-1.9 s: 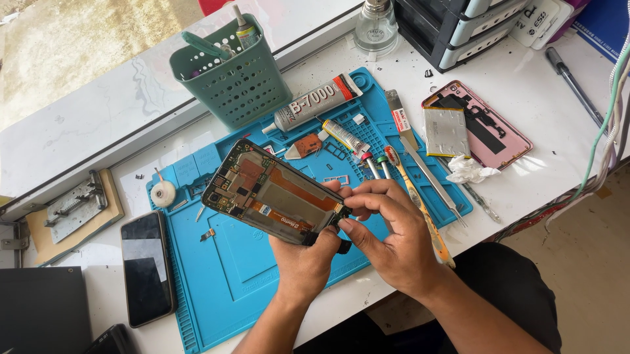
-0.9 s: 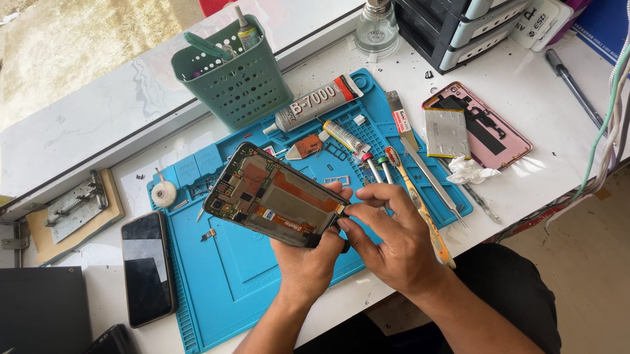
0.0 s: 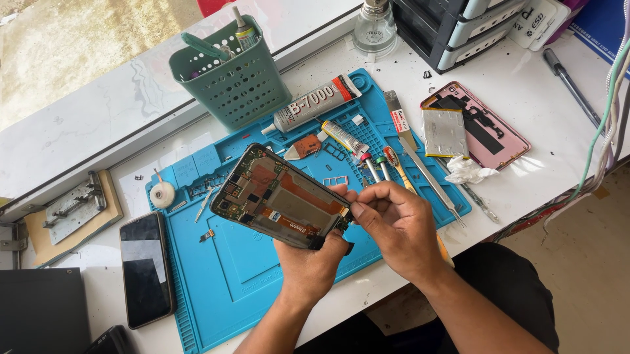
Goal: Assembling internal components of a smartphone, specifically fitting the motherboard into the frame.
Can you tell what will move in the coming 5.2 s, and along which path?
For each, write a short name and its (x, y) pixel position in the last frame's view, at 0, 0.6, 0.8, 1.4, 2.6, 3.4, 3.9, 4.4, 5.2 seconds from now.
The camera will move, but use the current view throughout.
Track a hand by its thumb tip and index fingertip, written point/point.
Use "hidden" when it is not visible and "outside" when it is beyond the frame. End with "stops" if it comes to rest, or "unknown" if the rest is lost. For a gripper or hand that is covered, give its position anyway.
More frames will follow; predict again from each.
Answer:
opened smartphone frame with motherboard: (280, 198) (279, 198) (277, 200) (279, 196) (287, 193) (267, 185) (282, 196) (291, 193) (282, 193)
black plastic speaker module: (346, 248) (347, 248) (346, 247) (345, 249) (345, 250) (329, 234) (332, 241) (335, 240) (334, 228)
left hand: (341, 224)/(338, 189) (340, 225)/(337, 190) (341, 224)/(335, 190) (341, 235)/(340, 192) (342, 233)/(345, 192) (316, 214)/(307, 177) (282, 216)/(321, 184) (297, 220)/(332, 189) (331, 235)/(329, 190)
right hand: (354, 207)/(355, 203) (354, 207)/(355, 201) (354, 208)/(355, 201) (354, 214)/(357, 202) (356, 220)/(365, 208) (330, 250)/(333, 230) (359, 225)/(346, 220) (356, 223)/(345, 215) (344, 229)/(342, 203)

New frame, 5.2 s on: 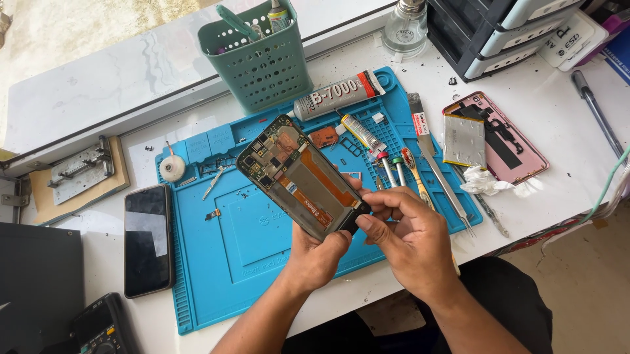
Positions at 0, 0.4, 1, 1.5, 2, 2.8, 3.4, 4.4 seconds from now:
opened smartphone frame with motherboard: (302, 179) (303, 179) (305, 176) (298, 178) (298, 178) (321, 184) stops
black plastic speaker module: (350, 220) (352, 223) (351, 219) (348, 220) (345, 219) (350, 235) (354, 231) (356, 232)
left hand: (348, 227)/(352, 182) (346, 232)/(355, 183) (342, 234)/(349, 184) (337, 229)/(333, 170) (339, 230)/(338, 175) (326, 206)/(352, 178) (342, 231)/(359, 183) (345, 231)/(362, 184)
right hand: (360, 223)/(360, 197) (362, 230)/(357, 203) (354, 217)/(364, 202) (355, 233)/(358, 194) (354, 234)/(358, 201) (366, 243)/(368, 211) (367, 240)/(369, 208) (370, 240)/(370, 207)

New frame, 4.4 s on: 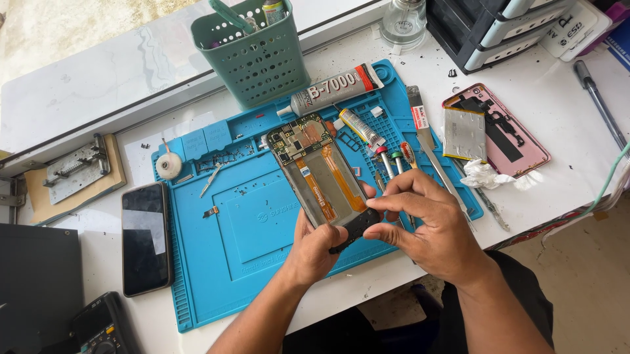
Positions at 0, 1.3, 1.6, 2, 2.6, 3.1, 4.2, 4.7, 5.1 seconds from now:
opened smartphone frame with motherboard: (322, 180) (336, 178) (330, 178) (312, 172) (308, 167) (311, 162) (347, 157) (348, 157) (353, 178)
black plastic speaker module: (354, 228) (366, 232) (362, 228) (354, 220) (352, 217) (354, 214) (376, 198) (379, 205) (387, 212)
left hand: (343, 227)/(360, 179) (353, 243)/(379, 193) (349, 240)/(372, 191) (351, 216)/(365, 177) (342, 223)/(365, 176) (340, 224)/(363, 167) (361, 205)/(358, 198) (368, 214)/(363, 206) (373, 252)/(334, 153)
right hand: (368, 237)/(368, 203) (381, 242)/(381, 213) (377, 235)/(376, 206) (370, 206)/(379, 199) (368, 212)/(362, 205) (366, 211)/(366, 199) (412, 190)/(381, 185) (401, 192)/(386, 200) (401, 190)/(388, 192)

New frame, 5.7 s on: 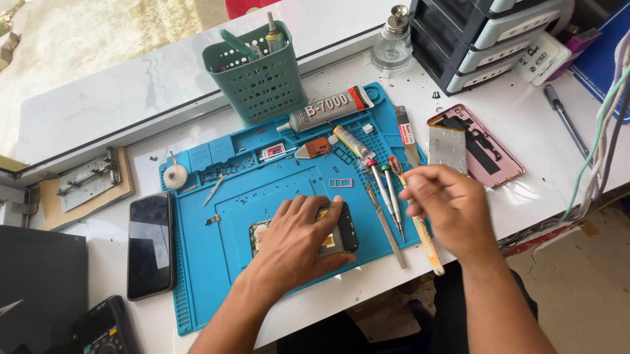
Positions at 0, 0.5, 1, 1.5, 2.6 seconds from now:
red-capped precision screwdriver: (381, 187) (381, 187) (387, 179) (393, 171) (397, 205)
green-capped precision screwdriver: (394, 196) (394, 196) (389, 205) (385, 213) (366, 233)
left hand: (353, 259)/(340, 199) (359, 251)/(338, 202) (356, 252)/(334, 204) (351, 255)/(332, 209) (357, 253)/(340, 205)
right hand: (413, 182)/(403, 179) (389, 199)/(384, 183) (385, 176)/(383, 175) (385, 167)/(389, 159) (385, 238)/(392, 218)

